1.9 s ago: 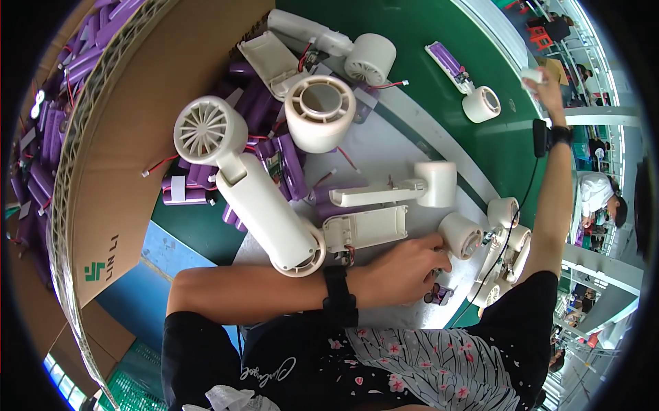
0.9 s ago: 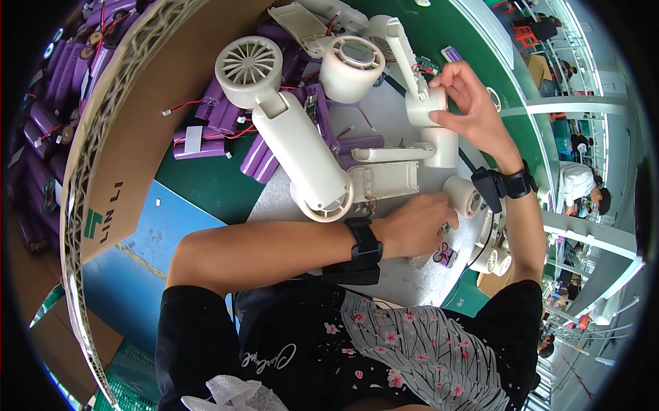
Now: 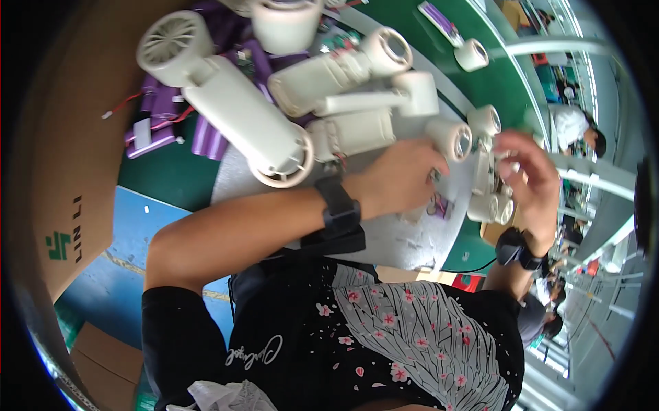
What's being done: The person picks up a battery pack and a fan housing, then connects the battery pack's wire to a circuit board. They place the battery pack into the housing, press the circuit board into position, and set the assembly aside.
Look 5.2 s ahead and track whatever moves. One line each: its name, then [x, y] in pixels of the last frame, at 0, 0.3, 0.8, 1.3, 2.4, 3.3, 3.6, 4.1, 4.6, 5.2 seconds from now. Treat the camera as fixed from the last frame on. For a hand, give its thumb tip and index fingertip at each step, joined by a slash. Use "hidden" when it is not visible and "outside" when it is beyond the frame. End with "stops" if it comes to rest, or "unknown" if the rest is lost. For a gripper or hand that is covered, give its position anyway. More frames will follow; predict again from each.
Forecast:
white fan housing: [438, 167] [428, 166] [419, 168] [420, 167] [419, 165] [420, 167] [424, 166] [416, 168] [433, 99] [437, 19]
purple battery pack: [441, 207] [442, 205] [432, 224] [438, 226] [402, 205] [403, 203] [400, 204] [394, 197] [420, 125] [441, 35]
left hand: [428, 181]/[441, 174] [422, 177]/[438, 168] [419, 181]/[434, 170] [422, 183]/[435, 170] [421, 172]/[437, 167] [413, 192]/[432, 171] [413, 203]/[430, 175] [407, 202]/[434, 171] [419, 191]/[441, 138] [415, 190]/[434, 144]
right hand: [496, 172]/[500, 135] [430, 213]/[438, 182] [437, 219]/[422, 201] [439, 263]/[436, 191] [404, 236]/[423, 191] [409, 229]/[427, 197] [405, 227]/[429, 181] [384, 232]/[423, 180] [418, 151]/[444, 113] [443, 37]/[446, 22]

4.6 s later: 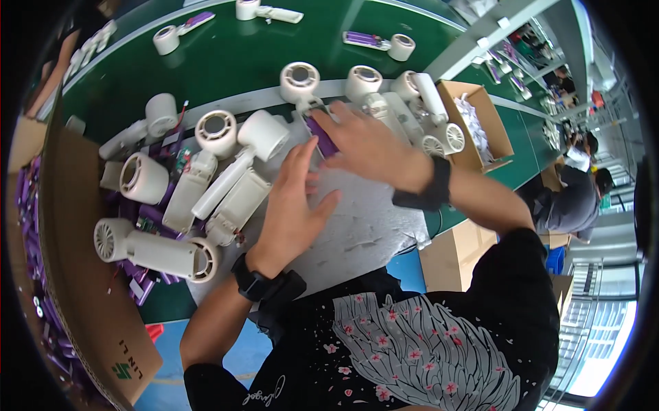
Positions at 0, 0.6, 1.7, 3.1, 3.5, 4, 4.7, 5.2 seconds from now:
white fan housing: [311, 108] [279, 34] [330, 45] [330, 45] [330, 45] [330, 45] hidden hidden
purple battery pack: [323, 135] [292, 44] [360, 42] [360, 42] [360, 42] [360, 42] hidden hidden
white fan housing: [268, 12] [268, 12] [344, 71] [341, 181] [341, 184] [337, 174] stops
purple battery pack: [173, 139] [173, 139] [173, 139] [183, 135] [222, 38] [379, 173] [373, 188] [370, 189]
left hand: [339, 200]/[321, 143] [337, 200]/[321, 153] [349, 175]/[329, 144] [348, 191]/[348, 170] [345, 190]/[347, 174] [342, 187]/[340, 159] [336, 208]/[331, 180] [334, 208]/[328, 182]
right hand: [326, 163]/[318, 116] [286, 47]/[284, 31] [404, 73]/[407, 79] [189, 93]/[196, 93] outside [365, 130]/[365, 125] [350, 193]/[341, 177] [345, 193]/[341, 182]

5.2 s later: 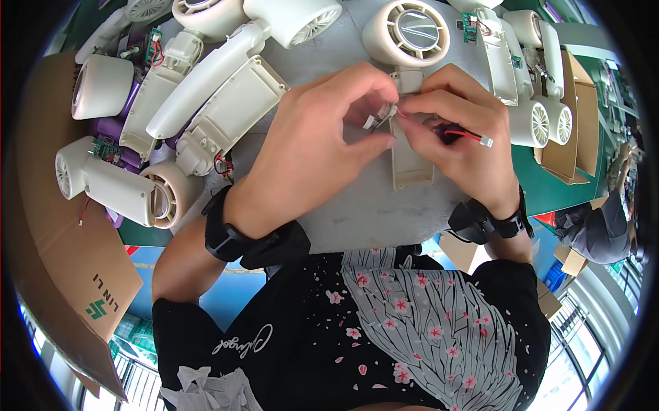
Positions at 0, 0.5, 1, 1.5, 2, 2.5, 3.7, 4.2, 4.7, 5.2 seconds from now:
purple battery pack: [447, 134] [445, 136] [447, 136] [450, 125] [436, 146] [451, 120] [440, 136] stops
left hand: [386, 140]/[389, 99] [363, 122]/[386, 98] [376, 126]/[396, 106] [373, 124]/[388, 113] [387, 122]/[400, 99] [397, 115]/[395, 99] [378, 117]/[392, 74] [376, 117]/[388, 84] [373, 110]/[399, 68] [375, 104]/[400, 72]
right hand: [408, 123]/[409, 107] [408, 126]/[408, 118] [408, 127]/[407, 118] [408, 121]/[417, 112] [417, 116]/[418, 114] [420, 114]/[420, 100] [408, 123]/[405, 112] [407, 124]/[406, 112] [403, 120]/[403, 109] [406, 108]/[408, 71]

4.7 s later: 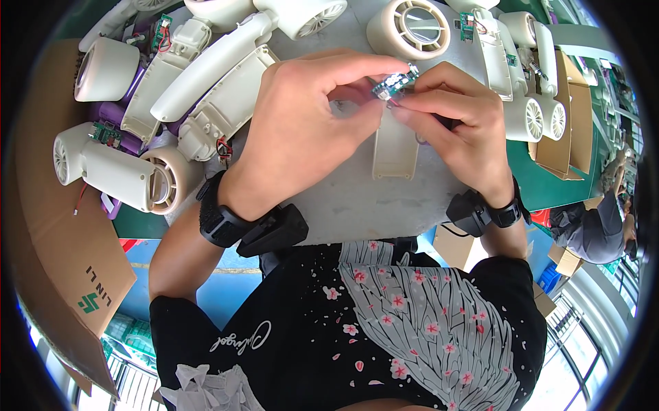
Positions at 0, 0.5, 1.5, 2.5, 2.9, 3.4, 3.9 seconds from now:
left hand: [373, 103]/[399, 63] [374, 97]/[399, 66] [376, 104]/[395, 81] [380, 113]/[398, 75] [378, 115]/[402, 76] [374, 113]/[396, 76] [385, 103]/[402, 71]
right hand: [401, 113]/[401, 102] [405, 102]/[407, 66] [407, 107]/[409, 73] [408, 104]/[416, 81] [412, 104]/[416, 85] [410, 101]/[415, 82] [416, 99]/[419, 79]

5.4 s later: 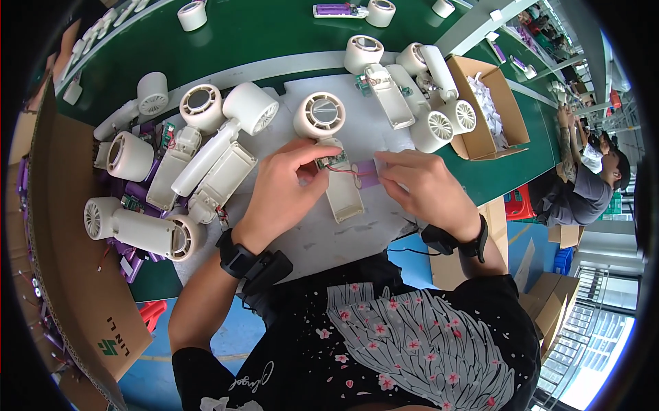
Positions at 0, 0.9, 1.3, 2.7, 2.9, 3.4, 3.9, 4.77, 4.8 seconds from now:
white fan housing: [334, 156] [331, 158] [334, 158] [322, 164] [321, 165] [322, 163] [319, 161] [313, 160] [311, 160]
purple battery pack: [370, 173] [368, 173] [367, 173] [369, 200] [357, 208] [353, 201] [326, 199] [315, 190] [313, 189]
left hand: [323, 173]/[339, 150] [326, 171]/[340, 149] [330, 170]/[341, 147] [331, 168]/[341, 148] [334, 172]/[341, 149] [336, 167]/[343, 145] [329, 165]/[339, 149] [329, 176]/[338, 155] [331, 178]/[339, 155]
right hand: [390, 182]/[388, 176] [393, 176]/[391, 169] [393, 175]/[393, 169] [386, 200]/[367, 169] [392, 211]/[361, 163] [399, 229]/[363, 159] [365, 222]/[344, 174] [367, 222]/[359, 195] [366, 221]/[357, 192]

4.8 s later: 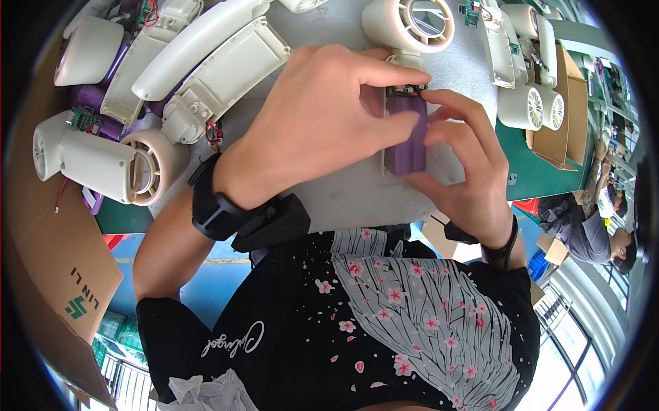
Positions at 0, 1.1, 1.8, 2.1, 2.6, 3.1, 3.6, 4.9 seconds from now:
purple battery pack: [407, 134] [398, 154] hidden hidden hidden hidden hidden hidden
white fan housing: [221, 23] [221, 23] [254, 15] [421, 11] [417, 85] [411, 103] [404, 120] [406, 76]
purple battery pack: [93, 199] [93, 199] [93, 199] [93, 199] [93, 199] [93, 199] hidden [493, 48]
left hand: [394, 105]/[414, 77] [404, 115]/[424, 61] [413, 120]/[418, 104] [416, 92]/[407, 65] [426, 85]/[404, 52] [417, 74]/[413, 35] [410, 51]/[405, 16] [400, 93]/[382, 66]
right hand: [413, 171]/[426, 137] [415, 156]/[407, 91] [286, 15]/outside [449, 46]/[443, 21] [462, 116]/[451, 103] [137, 218]/[116, 211] [126, 184]/[111, 188] [466, 54]/[460, 29]

